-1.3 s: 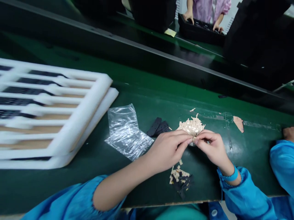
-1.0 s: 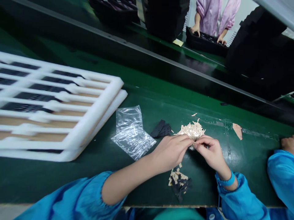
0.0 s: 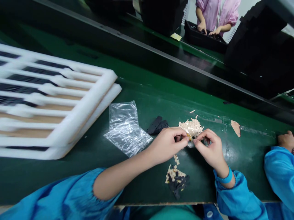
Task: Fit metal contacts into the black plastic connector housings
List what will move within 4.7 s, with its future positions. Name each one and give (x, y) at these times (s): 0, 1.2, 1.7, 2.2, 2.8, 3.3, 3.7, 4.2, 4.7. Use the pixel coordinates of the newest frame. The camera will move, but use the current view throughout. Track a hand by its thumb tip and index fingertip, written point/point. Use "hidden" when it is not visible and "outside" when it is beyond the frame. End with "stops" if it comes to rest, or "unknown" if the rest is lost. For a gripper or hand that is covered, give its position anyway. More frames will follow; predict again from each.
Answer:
black plastic connector housing: hidden hidden hidden hidden hidden hidden hidden (158, 124) (183, 127)
left hand: (187, 139)/(187, 147) (189, 139)/(192, 142) (188, 135)/(191, 130) (189, 136)/(191, 138) (191, 142)/(191, 147) (194, 143)/(193, 146) (197, 144)/(190, 152) (162, 123)/(151, 127) (183, 131)/(186, 130)
right hand: (196, 141)/(196, 144) (196, 136)/(198, 142) (197, 139)/(197, 147) (189, 143)/(188, 138) (193, 140)/(196, 140) (192, 144)/(195, 146) (191, 148)/(193, 148) (193, 144)/(194, 145) (195, 139)/(195, 140)

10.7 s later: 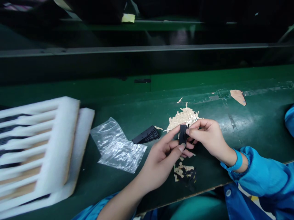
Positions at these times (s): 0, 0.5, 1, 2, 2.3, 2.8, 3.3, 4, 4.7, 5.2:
black plastic connector housing: (182, 135) (182, 135) (182, 135) (177, 137) hidden hidden hidden hidden (152, 155) (204, 85)
left hand: (185, 144)/(183, 123) (184, 145)/(183, 123) (183, 145)/(183, 123) (182, 143)/(182, 122) (179, 143)/(186, 124) (179, 144)/(189, 127) (178, 144)/(191, 132) (178, 146)/(192, 135) (179, 137)/(187, 130) (174, 129)/(175, 116)
right hand: (185, 132)/(191, 134) (185, 134)/(189, 133) (184, 135)/(189, 133) (180, 136)/(187, 140) (180, 141)/(187, 137) (182, 135)/(192, 133) (186, 133)/(193, 130) (187, 129)/(188, 130) (183, 138)/(176, 125) (200, 86)/(202, 81)

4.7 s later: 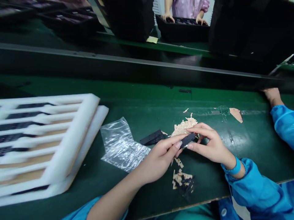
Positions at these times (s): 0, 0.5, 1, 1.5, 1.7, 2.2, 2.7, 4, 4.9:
black plastic connector housing: (187, 141) (211, 101) (192, 103) stops
small black flexible contact strip: (180, 163) (180, 163) (179, 160) (182, 150) (183, 146) (188, 142) stops
left hand: (185, 142)/(191, 138) (181, 135)/(181, 123) (179, 140)/(182, 146) (185, 142)/(187, 150) (185, 138)/(186, 147) (183, 144)/(189, 142) (178, 142)/(185, 142) (186, 145)/(190, 149) (186, 146)/(189, 151)
right hand: (188, 144)/(184, 131) (205, 101)/(206, 97) (182, 166)/(181, 159) (185, 149)/(189, 148) (183, 150)/(185, 152) (189, 144)/(188, 146) (190, 145)/(188, 148) (192, 143)/(190, 146) (193, 145)/(191, 149)

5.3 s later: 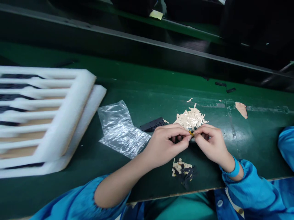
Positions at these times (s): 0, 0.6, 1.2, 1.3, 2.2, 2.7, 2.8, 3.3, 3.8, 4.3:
small black flexible contact strip: (192, 133) (192, 142) (192, 144) (193, 145) (193, 142) (192, 141) (193, 140) (195, 137) (194, 136) (200, 128)
left hand: (188, 137)/(190, 141) (190, 140)/(192, 141) (189, 144)/(193, 127) (189, 145)/(194, 128) (196, 141)/(190, 144) (196, 139)/(189, 143) (195, 136)/(189, 144) (193, 143)/(193, 145) (193, 141)/(193, 143) (181, 131)/(179, 126)
right hand: (197, 135)/(193, 139) (191, 144)/(190, 147) (193, 139)/(193, 140) (191, 144)/(194, 144) (189, 144)/(193, 145) (189, 143)/(192, 145) (190, 142)/(193, 143) (193, 135)/(195, 138) (193, 134)/(198, 141) (198, 128)/(200, 134)

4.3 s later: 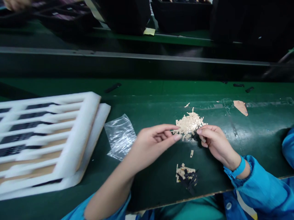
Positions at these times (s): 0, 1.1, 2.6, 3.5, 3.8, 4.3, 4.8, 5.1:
small black flexible contact strip: (198, 131) (194, 136) stops
left hand: (179, 136)/(178, 131) (191, 146)/(189, 125) (189, 148)/(189, 127) stops
right hand: (195, 132)/(199, 137) (194, 135)/(196, 137) (193, 138)/(195, 139) (192, 137)/(193, 140) (191, 138)/(194, 140) (191, 138)/(194, 140) (190, 138)/(194, 140) (193, 138)/(193, 137)

